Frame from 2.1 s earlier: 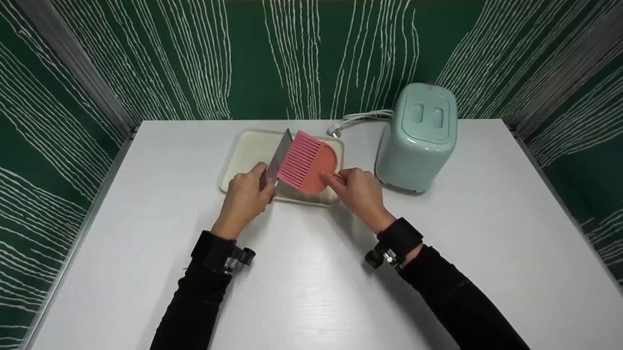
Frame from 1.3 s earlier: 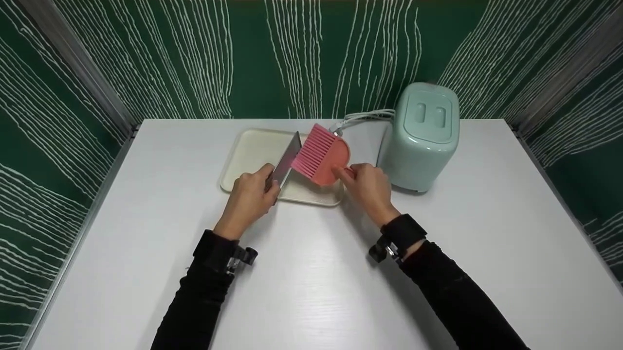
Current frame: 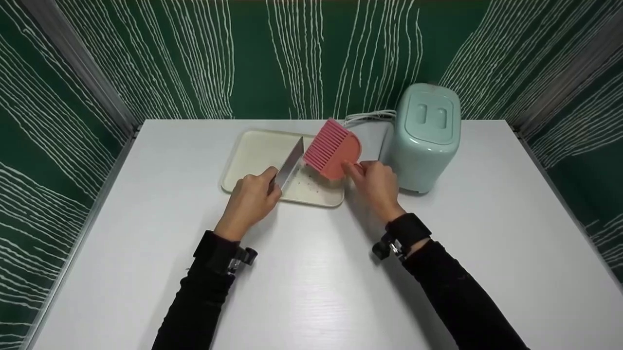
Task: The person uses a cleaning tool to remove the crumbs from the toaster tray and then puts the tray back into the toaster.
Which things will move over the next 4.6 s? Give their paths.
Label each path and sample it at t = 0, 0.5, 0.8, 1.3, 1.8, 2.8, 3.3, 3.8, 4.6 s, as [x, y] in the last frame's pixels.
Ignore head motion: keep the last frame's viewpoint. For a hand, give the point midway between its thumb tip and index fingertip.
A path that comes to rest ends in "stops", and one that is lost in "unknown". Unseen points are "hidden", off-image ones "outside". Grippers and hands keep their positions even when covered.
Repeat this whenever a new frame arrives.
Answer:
pink and orange hand brush: [337, 154] [339, 154] [342, 154] [335, 160] [320, 176] [319, 171] [321, 174] [319, 173] [330, 166]
metal toaster crumb tray: [289, 163] [292, 165] [291, 164] [288, 161] [286, 158] [292, 159] [294, 157] [295, 157] [301, 156]
right hand: [365, 171] [367, 172] [369, 172] [366, 178] [354, 189] [352, 185] [355, 186] [353, 186] [360, 182]

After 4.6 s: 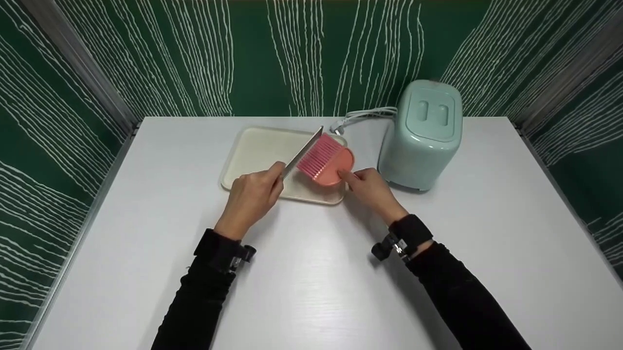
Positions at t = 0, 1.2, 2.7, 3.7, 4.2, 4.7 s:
pink and orange hand brush: [330, 163] [305, 196] [310, 186] [318, 176] [317, 173] [331, 167]
metal toaster crumb tray: [301, 154] [288, 151] [285, 156] [282, 159] [284, 161] [289, 161]
right hand: [360, 179] [342, 202] [347, 195] [356, 186] [353, 184] [365, 180]

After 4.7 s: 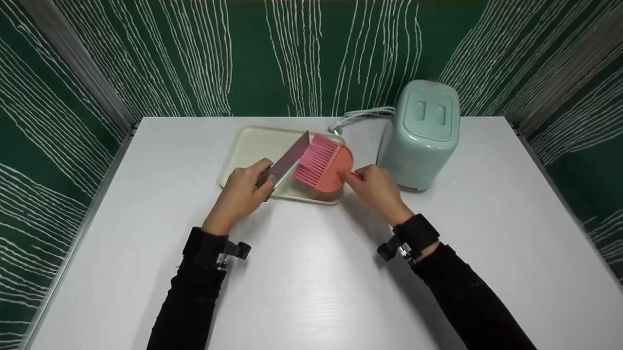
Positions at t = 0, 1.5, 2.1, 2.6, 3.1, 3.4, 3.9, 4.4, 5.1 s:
pink and orange hand brush: [329, 166] [397, 166] [474, 148] [525, 133] [513, 155] [495, 169] [488, 176] [485, 177] [496, 179]
right hand: [364, 180] [418, 179] [468, 167] [509, 157] [507, 177] [501, 185] [497, 193] [496, 196] [489, 185]

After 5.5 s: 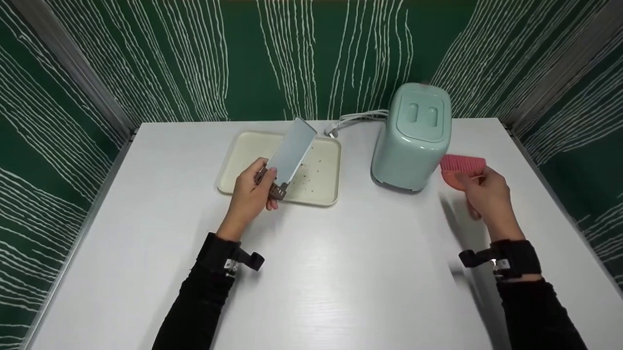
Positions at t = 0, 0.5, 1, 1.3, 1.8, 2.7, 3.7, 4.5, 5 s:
metal toaster crumb tray: [291, 157] [295, 153] [313, 154] [327, 157] [348, 161] [357, 161] [366, 172] [374, 197] [383, 211]
left hand: [291, 168] [300, 165] [323, 169] [338, 172] [357, 178] [367, 180] [349, 174] [377, 146] [422, 140]
right hand: [473, 174] [458, 162] [436, 162] [421, 164] [390, 172] [367, 182] [378, 192] [386, 216] [394, 230]

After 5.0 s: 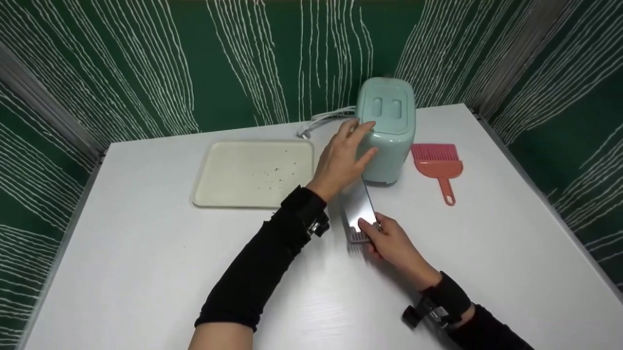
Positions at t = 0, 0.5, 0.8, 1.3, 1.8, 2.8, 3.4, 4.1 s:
metal toaster crumb tray: [358, 207] [369, 212] [371, 214] [374, 209] [373, 202] [371, 197] [370, 193] [372, 189]
right hand: [371, 224] [383, 231] [385, 231] [387, 226] [385, 215] [379, 203] [380, 196] [379, 195]

